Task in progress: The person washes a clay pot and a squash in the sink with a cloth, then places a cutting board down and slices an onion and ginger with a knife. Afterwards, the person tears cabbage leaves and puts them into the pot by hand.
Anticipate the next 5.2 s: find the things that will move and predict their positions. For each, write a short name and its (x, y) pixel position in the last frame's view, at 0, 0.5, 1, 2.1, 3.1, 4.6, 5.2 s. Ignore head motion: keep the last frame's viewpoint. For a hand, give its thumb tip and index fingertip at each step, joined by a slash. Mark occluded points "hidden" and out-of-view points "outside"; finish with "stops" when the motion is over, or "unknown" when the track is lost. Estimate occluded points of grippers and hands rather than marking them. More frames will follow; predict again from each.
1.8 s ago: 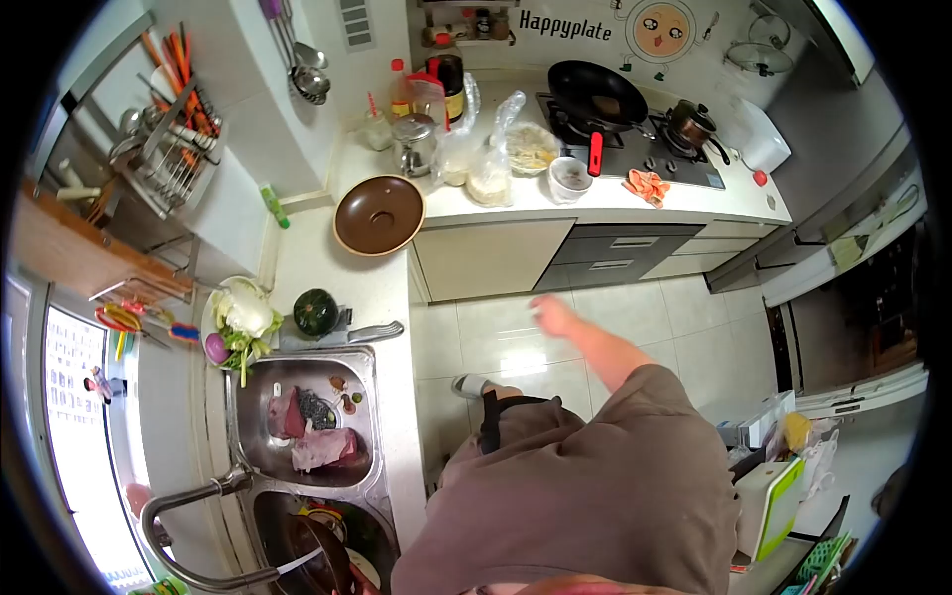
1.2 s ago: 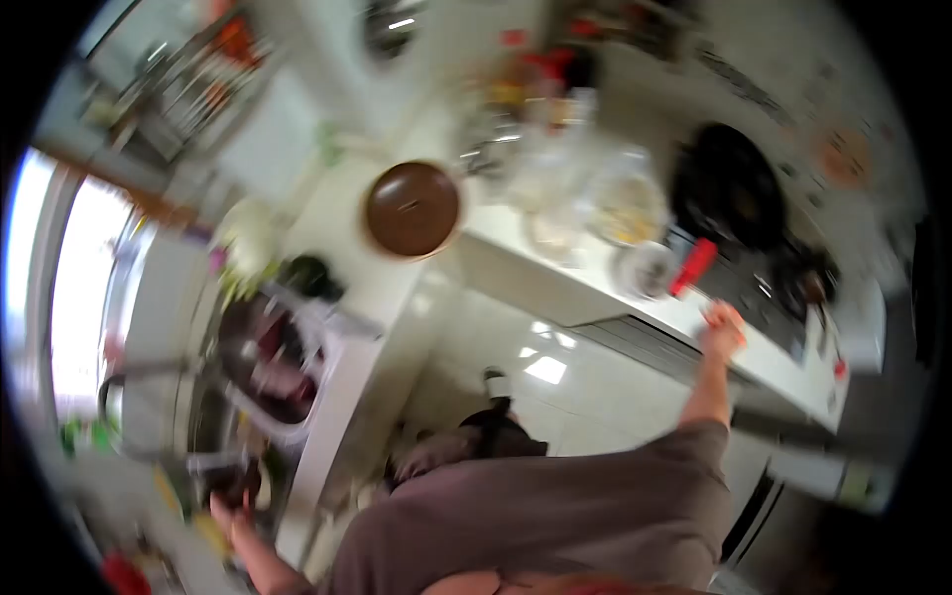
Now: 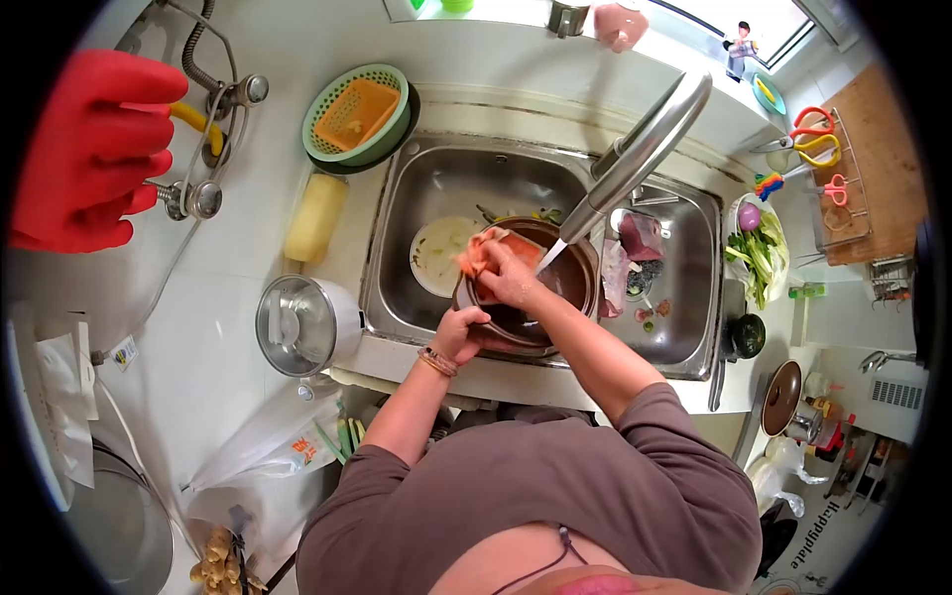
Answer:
brown clay pot: (528, 287) (532, 286) (507, 273) (505, 268) (518, 274) (524, 260) (503, 260)
orange dishcloth: (495, 256) (525, 225) (512, 240) (514, 236) (519, 243) (589, 250) (539, 264)
left hand: (484, 314)/(502, 300) (504, 322)/(481, 270) (488, 320)/(463, 272) (483, 307)/(467, 262) (502, 308)/(472, 262) (493, 280)/(492, 271) (462, 301)/(444, 246)
right hand: (482, 273)/(479, 254) (510, 228)/(525, 217) (495, 253)/(496, 243) (507, 249)/(505, 235) (513, 256)/(511, 244) (580, 264)/(593, 243) (540, 265)/(538, 261)

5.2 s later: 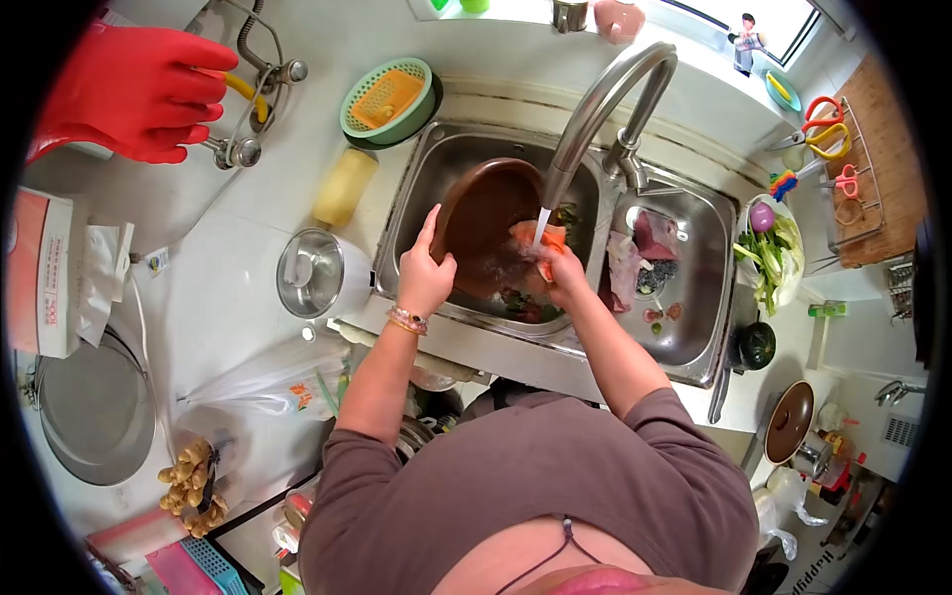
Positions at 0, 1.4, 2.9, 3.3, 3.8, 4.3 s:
brown clay pot: (494, 228) (422, 319) (406, 324) (420, 328) (414, 308) (414, 308)
orange dishcloth: (538, 242) (537, 241) (577, 319) stops
left hand: (449, 257)/(436, 206) (405, 373)/(402, 361) (396, 376)/(393, 374) (398, 354)/(369, 336) (534, 189)/(550, 193) (533, 178)/(538, 193)
right hand: (538, 244)/(539, 241) (530, 237)/(526, 216) (625, 320)/(632, 300) (760, 346)/(787, 337) (773, 301)/(793, 280) (786, 277)/(797, 265)

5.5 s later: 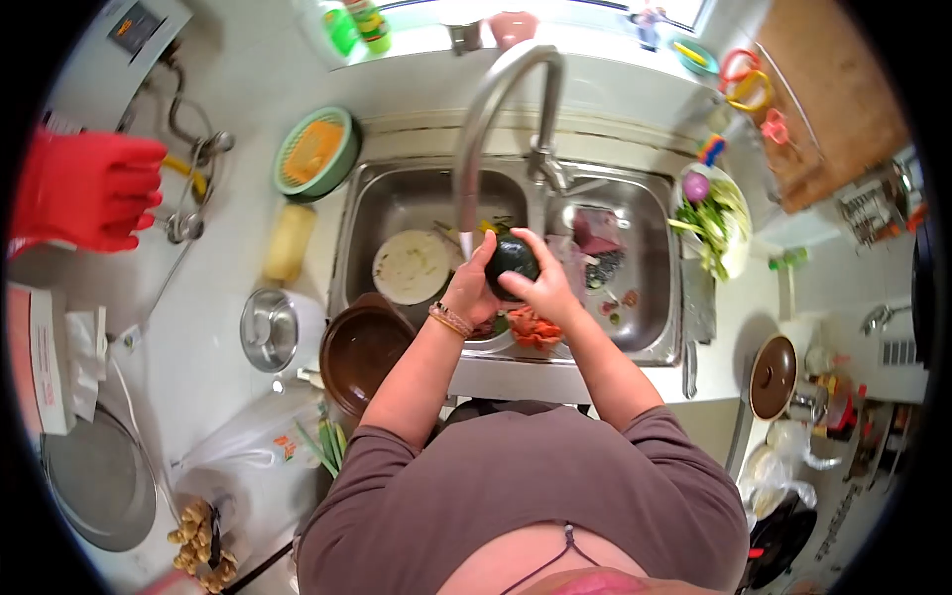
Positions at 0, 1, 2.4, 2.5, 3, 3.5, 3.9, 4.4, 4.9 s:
dark green round squash: (510, 265) (471, 246) (486, 239) (484, 244) (465, 251) (470, 250) (462, 253) (468, 250) (476, 250)
left hand: (486, 231)/(515, 244) (445, 222)/(476, 233) (464, 231)/(466, 219) (483, 241)/(473, 217) (442, 219)/(466, 225) (444, 227)/(453, 219) (454, 226)/(463, 228) (468, 241)/(459, 227) (460, 224)/(475, 224)
right hand: (505, 279)/(512, 236) (478, 213)/(470, 214) (492, 212)/(481, 216) (485, 221)/(476, 234) (461, 251)/(471, 224) (481, 216)/(475, 220) (478, 232)/(469, 226) (473, 226)/(467, 227) (481, 222)/(482, 220)

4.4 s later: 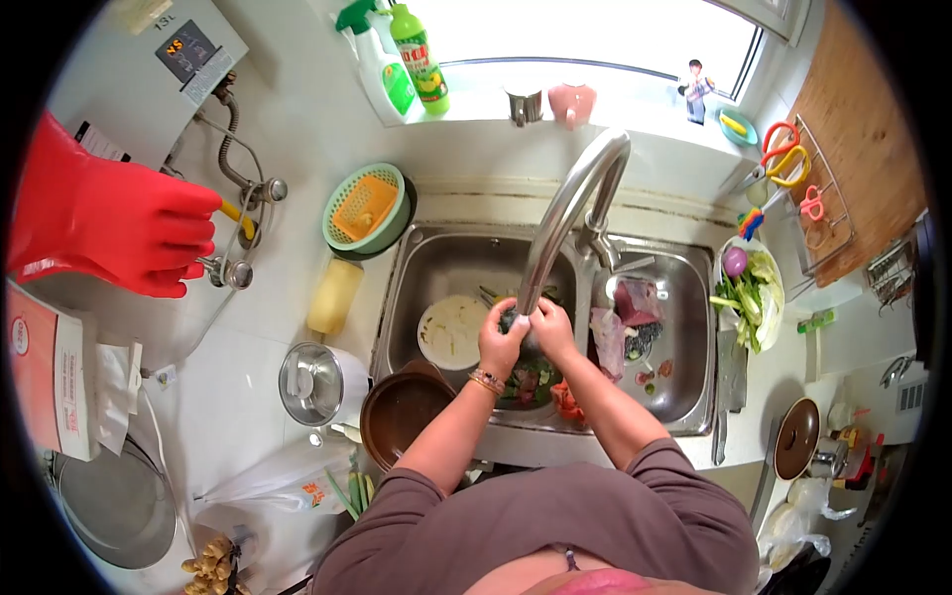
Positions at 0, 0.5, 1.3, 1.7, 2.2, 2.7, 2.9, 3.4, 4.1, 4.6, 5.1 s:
orange dishcloth: (565, 400) (565, 400) (565, 400) (565, 400) (565, 400) (565, 400) (572, 397) (671, 373) (665, 365) (643, 352) (650, 360)
dark green round squash: (524, 329) (531, 328) (530, 333) (518, 324) (547, 325) (528, 333) (532, 345) (574, 402) (576, 411) stops
left hand: (521, 318)/(513, 302) (515, 300)/(529, 300) (526, 310)/(526, 301) (507, 291)/(530, 294) (546, 305)/(560, 304) (525, 315)/(528, 313) (532, 327)/(532, 324) (582, 394)/(568, 384) (609, 354)/(598, 342) (642, 321)/(653, 339) (644, 348)/(645, 342)
right hand: (528, 304)/(521, 303) (537, 301)/(536, 298) (527, 294)/(518, 300) (530, 304)/(528, 297) (554, 321)/(561, 295) (594, 408)/(606, 372) (585, 419)/(585, 390) (694, 372)/(674, 349) (663, 351)/(667, 341) (640, 336)/(628, 337) (668, 336)/(659, 319)

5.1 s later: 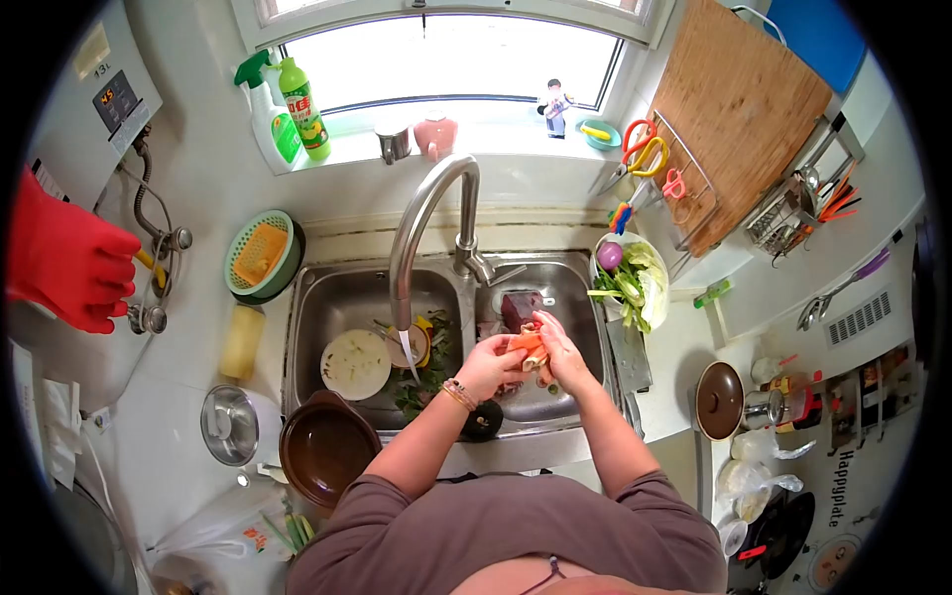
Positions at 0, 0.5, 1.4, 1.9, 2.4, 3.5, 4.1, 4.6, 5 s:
orange dishcloth: (531, 354) (546, 360) (559, 360) (560, 319) outside (607, 128) (630, 195) (550, 349) (546, 379)
left hand: (522, 344)/(524, 340) (526, 399)/(536, 346) (520, 263)/(531, 280) (515, 288)/(524, 293) (493, 334)/(501, 334) (496, 357)/(504, 358) (482, 379)/(488, 380) (486, 379)/(498, 378) (512, 383)/(524, 382)
right hand: (544, 329)/(535, 317) (570, 342)/(563, 313) (571, 378)/(569, 354) (596, 334)/(580, 318) unknown

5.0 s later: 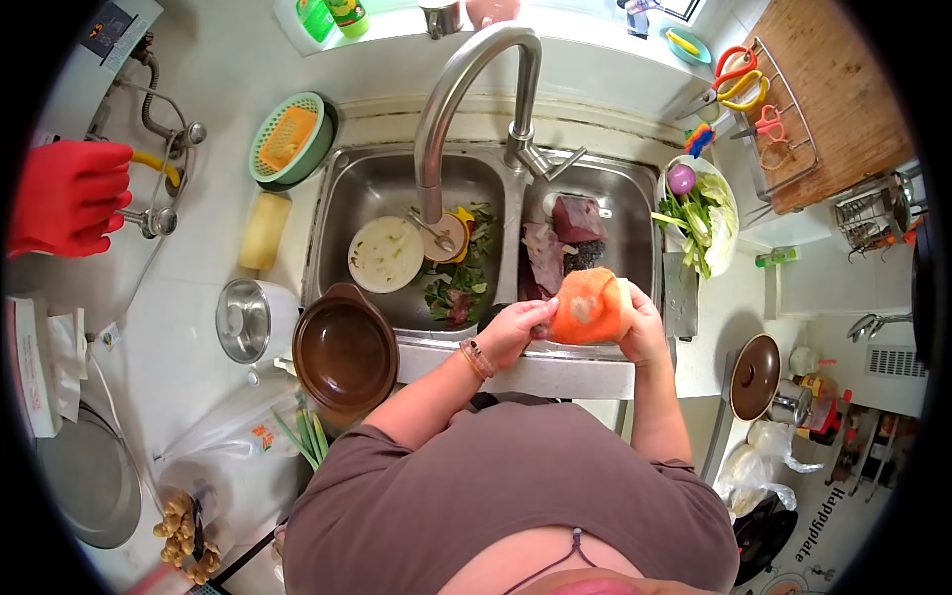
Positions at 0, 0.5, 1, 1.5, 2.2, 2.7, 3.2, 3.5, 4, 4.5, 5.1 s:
orange dishcloth: (589, 306) (454, 314) (451, 330) (453, 333) (453, 334) (451, 333) stops
bunch of green leaf scraps: (460, 287) (460, 287) (460, 287) (449, 295) (436, 173) (437, 167) (439, 163) (435, 162) (434, 166) (451, 195) (435, 255)
left hand: (550, 303)/(563, 303) (453, 331)/(455, 299) (454, 355)/(450, 331) (456, 359)/(449, 335) stops
right hand: (611, 300)/(602, 285) (546, 304)/(539, 302) (471, 274)/(469, 276) (455, 295)/(456, 294) (465, 155)/(461, 154) (461, 155)/(457, 149) (466, 153)/(463, 144) (461, 157)/(456, 145) (462, 157)/(459, 154) (484, 185)/(482, 182) (472, 234)/(464, 233)

